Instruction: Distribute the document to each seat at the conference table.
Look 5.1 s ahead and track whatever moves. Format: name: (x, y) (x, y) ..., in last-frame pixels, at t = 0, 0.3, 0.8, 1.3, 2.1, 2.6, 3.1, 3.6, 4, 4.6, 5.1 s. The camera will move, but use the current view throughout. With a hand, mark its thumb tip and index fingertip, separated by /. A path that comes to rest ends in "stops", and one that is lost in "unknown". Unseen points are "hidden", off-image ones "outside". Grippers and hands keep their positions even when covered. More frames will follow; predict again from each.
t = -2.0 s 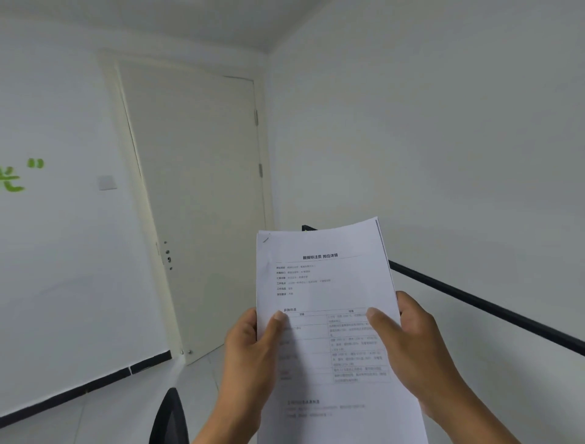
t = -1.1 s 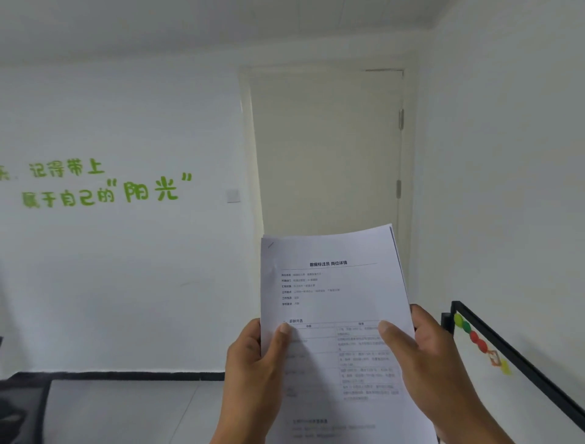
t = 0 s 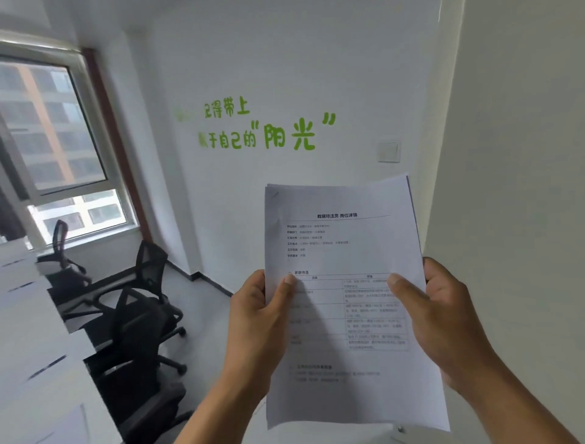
stapled printed document: (346, 302) (301, 267) (240, 231) (192, 221) (92, 249) (56, 260) (45, 274) (40, 310) (40, 335) (53, 346) (39, 350)
stapled printed document: hidden hidden hidden hidden hidden hidden hidden hidden hidden (35, 370) (57, 359)
left hand: (288, 275)/(296, 286) (257, 252)/(263, 254) (211, 224)/(215, 225) (165, 219)/(168, 221) (64, 258)/(67, 258) (30, 272)/(32, 271) (32, 283)/(32, 283) (28, 324)/(25, 323) (33, 348)/(28, 351) (47, 365)/(47, 364) (46, 369)/(46, 371)
right hand: (393, 275)/(389, 276) (332, 242)/(329, 244) (258, 215)/(256, 215) (201, 206)/(198, 206) (91, 235)/(87, 235) (48, 249)/(49, 252) (29, 268)/(30, 270) (23, 304)/(23, 306) (25, 328)/(24, 331) (40, 343)/(30, 344) (26, 344)/(26, 343)

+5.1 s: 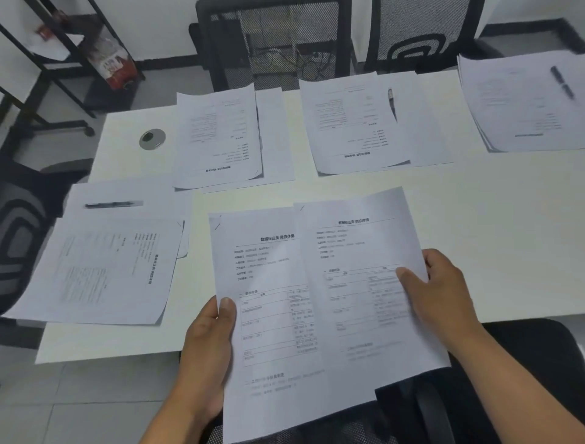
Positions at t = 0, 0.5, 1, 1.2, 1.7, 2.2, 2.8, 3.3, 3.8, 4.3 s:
stapled printed document: (370, 284) (387, 277) (396, 280) (419, 250) stops
stapled printed document: (272, 316) (276, 317) (299, 316) (307, 318) (348, 336) outside hidden hidden hidden hidden
left hand: (231, 298)/(249, 295) (218, 302)/(236, 298) (237, 302)/(256, 297) (240, 299)/(260, 293) (253, 301)/(281, 288) (365, 363)/(415, 346) unknown
right hand: (402, 264)/(406, 265) (423, 259)/(428, 261) (419, 266)/(448, 246) (400, 253)/(404, 276) (408, 297)/(410, 295) outside unknown

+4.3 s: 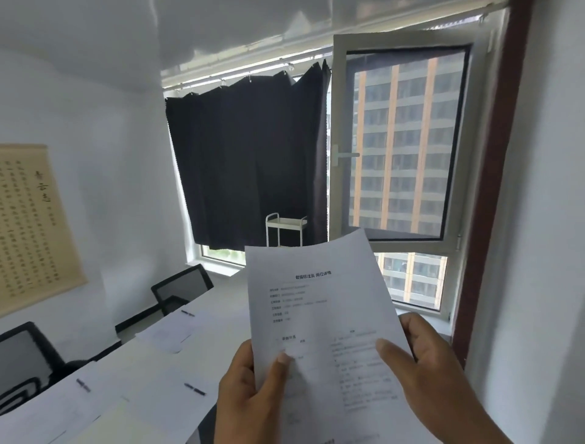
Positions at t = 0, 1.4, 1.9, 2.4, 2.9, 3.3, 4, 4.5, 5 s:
stapled printed document: (327, 348) (301, 277) (255, 296) (228, 329) (208, 363) (207, 368) (205, 364) (207, 364) (212, 359)
stapled printed document: hidden hidden hidden hidden hidden hidden (175, 380) (165, 379) (165, 367)
left hand: (284, 355)/(285, 344) (280, 286)/(281, 282) (242, 307)/(240, 306) (209, 338)/(210, 339) (183, 377)/(195, 375) (181, 383)/(191, 379) (161, 382)/(169, 379) (140, 388)/(146, 387) (137, 381)/(146, 373)
right hand: (379, 341)/(380, 337) (315, 273)/(314, 270) (266, 292)/(264, 291) (233, 316)/(231, 317) (218, 348)/(218, 349) stops

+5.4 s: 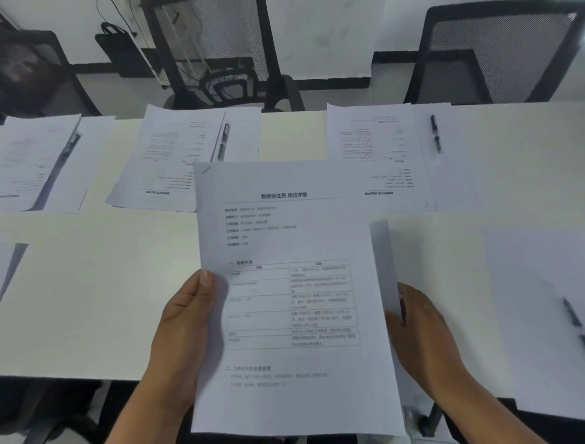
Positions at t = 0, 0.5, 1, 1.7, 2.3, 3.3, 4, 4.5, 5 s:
stapled printed document: (386, 275) hidden hidden (347, 318) stops
stapled printed document: (291, 295) (327, 294) (410, 314) outside outside outside outside outside outside
left hand: (212, 275)/(240, 278) (242, 272)/(267, 267) (315, 276)/(336, 294) outside outside outside outside outside outside
right hand: (386, 311)/(381, 298) (415, 274)/(394, 309) (470, 292)/(455, 308) outside outside outside outside outside outside

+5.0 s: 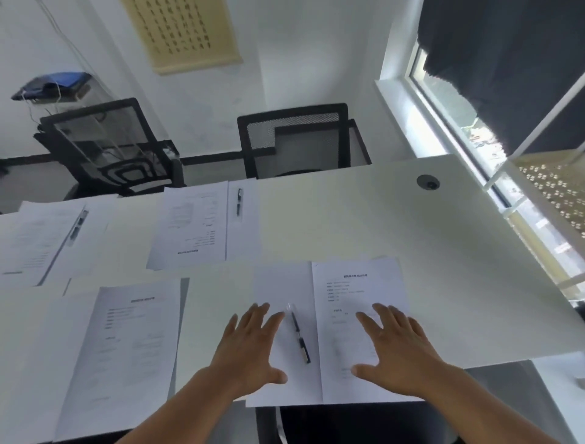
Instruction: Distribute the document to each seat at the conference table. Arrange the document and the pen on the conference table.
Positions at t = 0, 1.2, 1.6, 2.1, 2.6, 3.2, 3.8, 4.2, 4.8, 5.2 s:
stapled printed document: (364, 326) (367, 314) (365, 305) stops
left hand: (289, 370)/(283, 302) (313, 346)/(298, 295) (315, 340)/(310, 298) (312, 341)/(309, 300) (301, 340)/(300, 295) (137, 368)/(121, 298) outside outside (31, 423)/(47, 360) (63, 405)/(75, 343)
right hand: (349, 362)/(358, 303) (350, 352)/(343, 296) (351, 351)/(344, 296) (353, 350)/(346, 296) (347, 346)/(351, 294) (212, 349)/(217, 259) outside outside (59, 411)/(83, 352) (88, 398)/(101, 345)

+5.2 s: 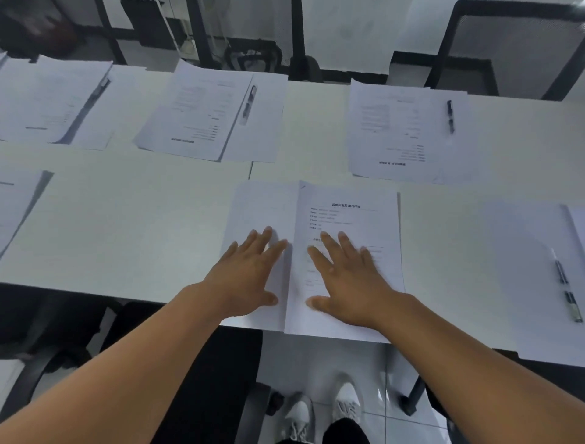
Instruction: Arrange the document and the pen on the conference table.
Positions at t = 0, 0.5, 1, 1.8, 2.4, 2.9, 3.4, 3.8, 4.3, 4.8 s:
stapled printed document: (346, 258) (375, 265) (379, 262) (376, 264) (371, 269) (371, 269) (371, 269) hidden hidden hidden
left hand: (276, 296)/(284, 234) (276, 295)/(284, 236) (278, 294)/(312, 246) (292, 300)/(311, 247) (304, 295)/(312, 249) (299, 284)/(295, 222) (76, 195)/outside unknown
right hand: (308, 296)/(311, 243) (336, 300)/(332, 247) (335, 298)/(324, 252) (331, 302)/(323, 253) (331, 302)/(324, 252) (331, 288)/(336, 232) (128, 186)/(178, 23) unknown

